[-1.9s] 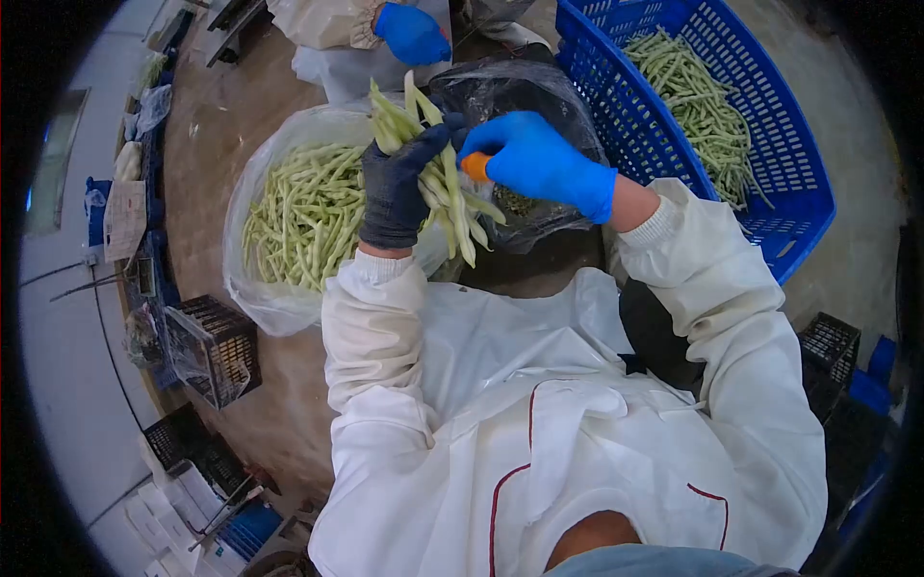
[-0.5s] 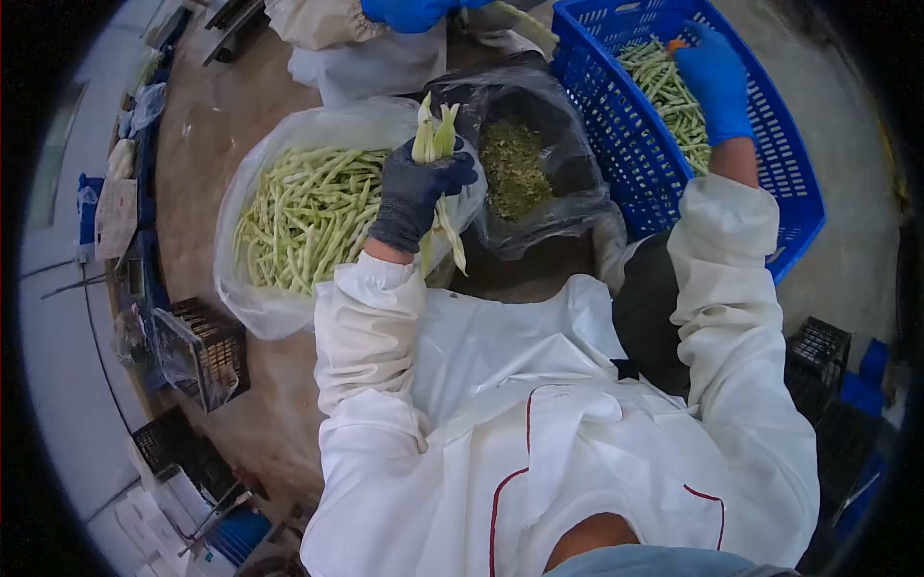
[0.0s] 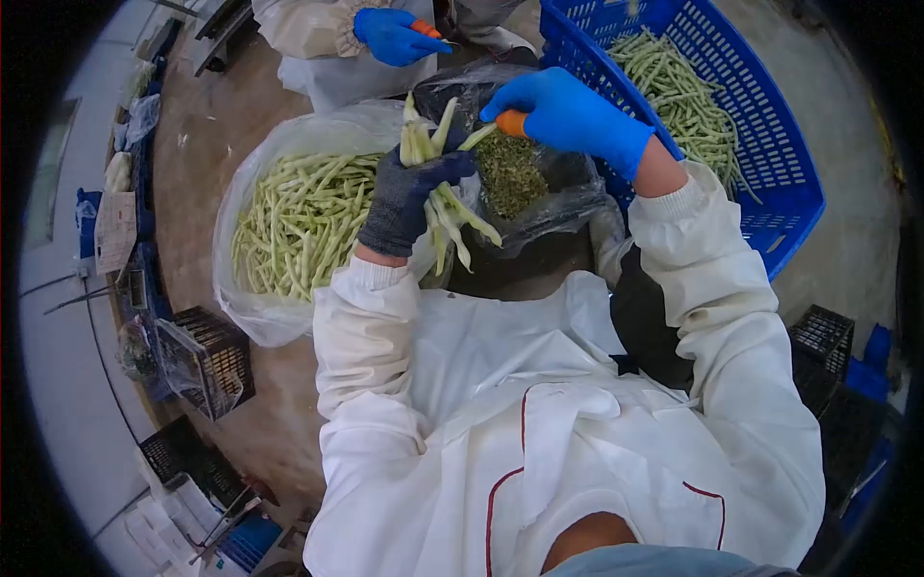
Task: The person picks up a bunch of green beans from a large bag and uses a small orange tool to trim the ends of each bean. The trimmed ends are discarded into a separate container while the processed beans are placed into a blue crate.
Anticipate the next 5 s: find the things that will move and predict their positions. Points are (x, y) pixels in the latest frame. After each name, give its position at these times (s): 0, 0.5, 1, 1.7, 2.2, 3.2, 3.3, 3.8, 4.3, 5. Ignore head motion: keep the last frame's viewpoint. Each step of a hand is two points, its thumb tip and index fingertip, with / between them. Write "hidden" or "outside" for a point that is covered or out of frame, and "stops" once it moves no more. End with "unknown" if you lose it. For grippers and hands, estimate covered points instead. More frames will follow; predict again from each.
bunch of green beans: (436, 176) (433, 165) (360, 168) (368, 166) (440, 196) (458, 178) (454, 173) (442, 172) (357, 161) (322, 166)
small orange trimming tool: (511, 124) (479, 117) (513, 129) (482, 153) (510, 83) (515, 114) (510, 130) (491, 109) hidden hidden
left hand: (461, 166)/(459, 146) (465, 158)/(447, 132) (335, 144)/(325, 128) (346, 143)/(338, 122) (455, 183)/(461, 150) (488, 182)/(487, 157) (482, 180)/(477, 157) (467, 154)/(460, 131) (321, 148)/(321, 123) (287, 158)/(272, 135)
right hand: (502, 121)/(492, 113) (479, 120)/(456, 113) (508, 131)/(490, 120) (480, 153)/(461, 147) (504, 84)/(488, 65) (521, 111)/(494, 98) (516, 126)/(493, 116) (491, 117)/(477, 113) (559, 102)/(564, 98) (541, 119)/(535, 117)

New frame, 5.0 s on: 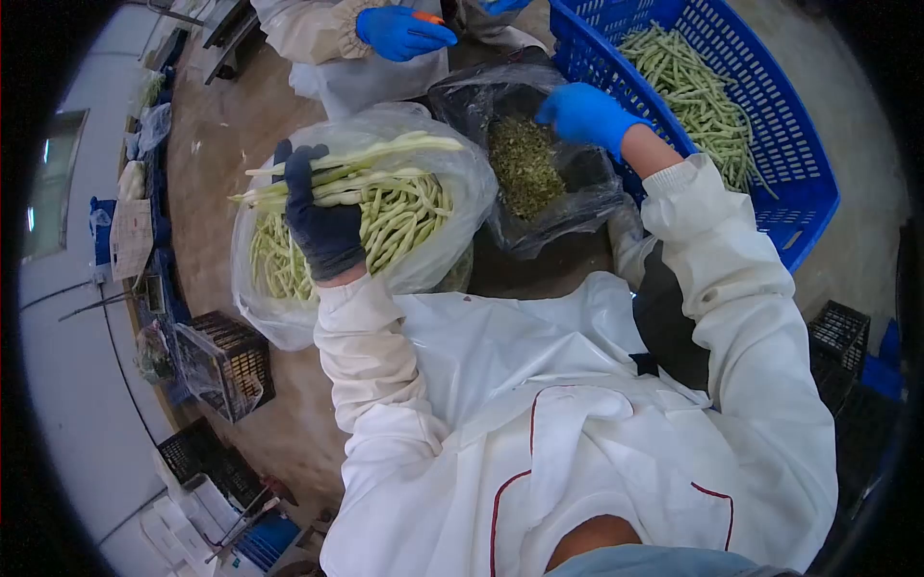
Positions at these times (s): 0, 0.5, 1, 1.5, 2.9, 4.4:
bunch of green beans: (338, 173) (362, 169) (427, 179) (443, 192) (455, 189) (308, 186)
small orange trimming tool: hidden (501, 173) (517, 237) (511, 181) (624, 3) hidden
single green bean: hidden (402, 162) (447, 186) (446, 135) (569, 57) hidden
left hand: (303, 166)/(287, 144) (326, 155)/(319, 131) (437, 154)/(439, 136) (463, 162)/(465, 153) (469, 154)/(479, 139) (259, 179)/(266, 154)
right hand: (556, 120)/(550, 118) (494, 177)/(481, 178) (516, 230)/(513, 225) (512, 178)/(505, 172) outside (566, 159)/(561, 154)

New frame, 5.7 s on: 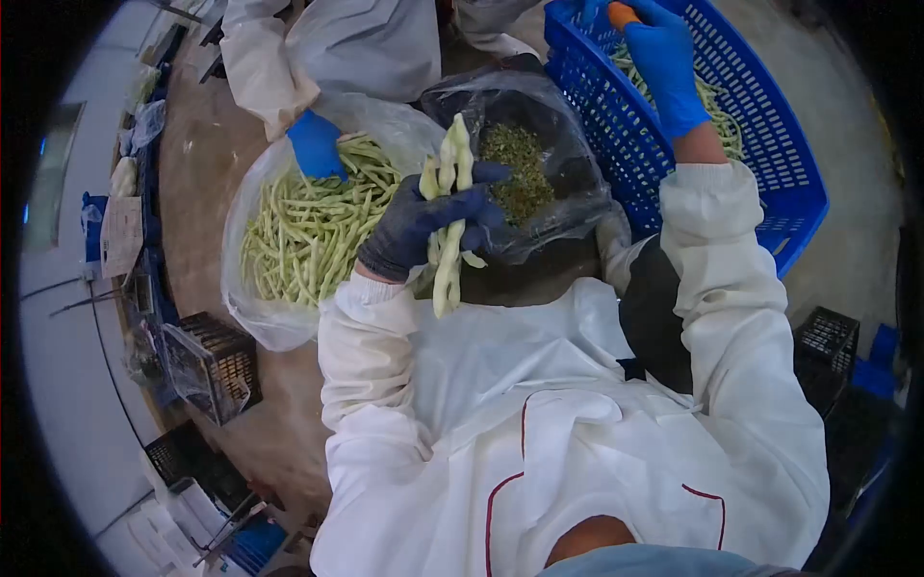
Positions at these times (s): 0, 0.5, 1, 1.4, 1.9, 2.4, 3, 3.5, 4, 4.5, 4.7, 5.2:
bunch of green beans: (449, 206) (467, 199) (481, 188) (373, 169) (464, 192) (459, 182) (455, 171) (443, 174) (311, 178) (350, 166) (369, 162) (443, 187)
small orange trimming tool: (621, 16) (517, 111) (516, 108) (515, 179) (487, 135) (649, 40) (510, 113) (493, 126) (491, 143) (489, 159) (488, 174) (536, 78)
single green bean: (456, 213) (474, 207) (488, 204) (390, 171) (476, 188) hidden hidden hidden hidden hidden hidden hidden
single green bean: hidden hidden hidden hidden hidden hidden hidden hidden hidden (373, 152) (389, 163) (454, 187)
left hand: (482, 199)/(498, 177) (498, 195)/(506, 177) (496, 195)/(501, 172) (378, 140)/(389, 125) (484, 166)/(496, 159) (490, 172)/(497, 158) (477, 156)/(472, 143) (452, 145)/(455, 134) (255, 178)/(266, 143) (304, 156)/(311, 126) (351, 143)/(357, 121) (469, 162)/(474, 148)
right hand: (607, 31)/(601, 4) (517, 118)/(492, 111) (509, 113)/(491, 109) (522, 178)/(511, 178) (480, 140)/(463, 131) (642, 39)/(635, 19) (500, 116)/(498, 117) (492, 132)/(471, 132) (560, 158)/(558, 154) (476, 168)/(458, 180) (482, 180)/(466, 179) (534, 75)/(530, 65)

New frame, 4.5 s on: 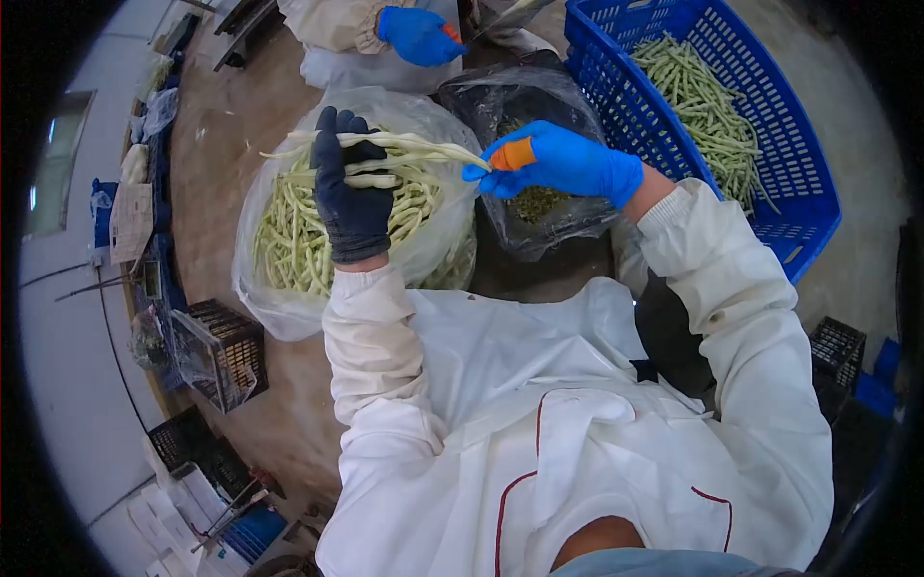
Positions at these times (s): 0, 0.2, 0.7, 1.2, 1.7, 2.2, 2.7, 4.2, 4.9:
bunch of green beans: (370, 156) (389, 152) (463, 181) (461, 176) (458, 180) (484, 192) (478, 184) (425, 141) (478, 135)
small orange trimming tool: (511, 154) (509, 169) (561, 75) (595, 116) (704, 13) (524, 150) (526, 116) (572, 94) (575, 101)
single green bean: (393, 143) (409, 154) (475, 181) (468, 177) (665, 36) hidden hidden hidden hidden
left hand: (322, 144)/(329, 114) (371, 132)/(377, 111) (492, 156)/(496, 142) (479, 153)/(486, 144) (493, 157)/(498, 147) (517, 173)/(520, 166) (495, 157)/(502, 148) (457, 135)/(444, 104) (482, 158)/(482, 123)
right hand: (498, 162)/(479, 174) (504, 175)/(487, 173) (558, 71)/(555, 61) (592, 111)/(571, 91) (693, 10)/(689, 1) (525, 153)/(495, 145) (508, 124)/(486, 119) (563, 91)/(556, 94) (576, 100)/(550, 84)

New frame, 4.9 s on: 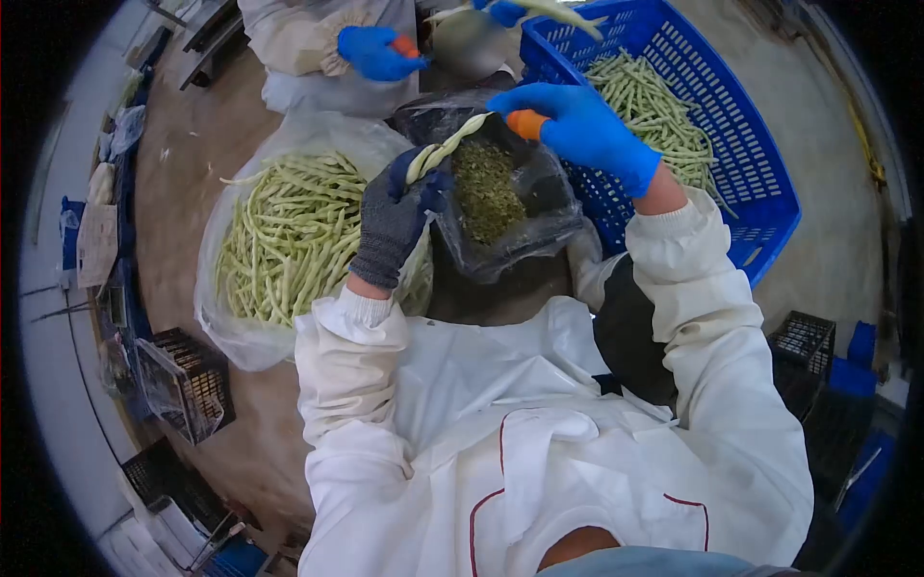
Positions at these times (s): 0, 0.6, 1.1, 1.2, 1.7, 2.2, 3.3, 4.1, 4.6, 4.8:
bunch of green beans: (430, 162) (388, 173) (417, 180) (449, 185) (449, 191) (449, 191) (358, 189) (483, 201) (369, 182) (340, 182)
small orange trimming tool: (525, 124) (495, 156) (456, 142) (454, 139) (562, 80) (479, 173) (538, 132) (523, 71) (568, 60) (587, 53)
left hand: (434, 184)/(434, 149) (376, 150)/(394, 134) (407, 156)/(428, 142) (454, 165)/(470, 157) (470, 184)/(481, 171) (465, 189)/(467, 171) (352, 157)/(367, 134) (500, 212)/(513, 189) (374, 167)/(380, 142) (322, 172)/(322, 141)
right hand: (526, 123)/(501, 108) (489, 163)/(484, 165) (438, 146)/(423, 125) (443, 136)/(436, 129) (550, 79)/(543, 56) (477, 164)/(467, 160) (510, 146)/(505, 158) (511, 61)/(493, 62) (558, 50)/(533, 53) (578, 59)/(543, 57)

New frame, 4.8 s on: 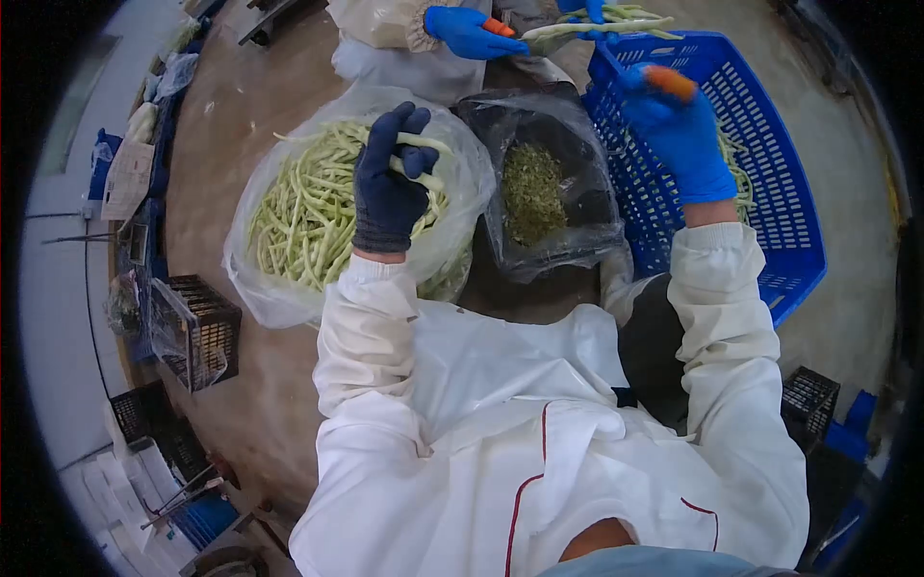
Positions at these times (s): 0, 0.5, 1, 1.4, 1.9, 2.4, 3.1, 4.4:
bunch of green beans: (413, 153) (468, 152) (455, 131) (439, 133) (446, 150) (464, 155) (480, 160) (503, 196)
small orange trimming tool: (668, 82) (547, 151) (560, 145) (551, 153) (537, 155) (532, 152) (531, 172) (551, 160)
left hand: (397, 140)/(402, 110) (460, 129)/(484, 109) (475, 130)/(447, 98) (451, 121)/(458, 111) (433, 121)/(445, 105) (454, 129)/(465, 113) (491, 145)/(497, 118) (524, 184)/(530, 180)
right hand: (659, 86)/(630, 77) (544, 156)/(522, 150) (558, 144)/(557, 132) (557, 157)/(548, 143) (535, 158)/(506, 142) (524, 152)/(503, 149) (524, 171)/(509, 159) (554, 166)/(532, 160)

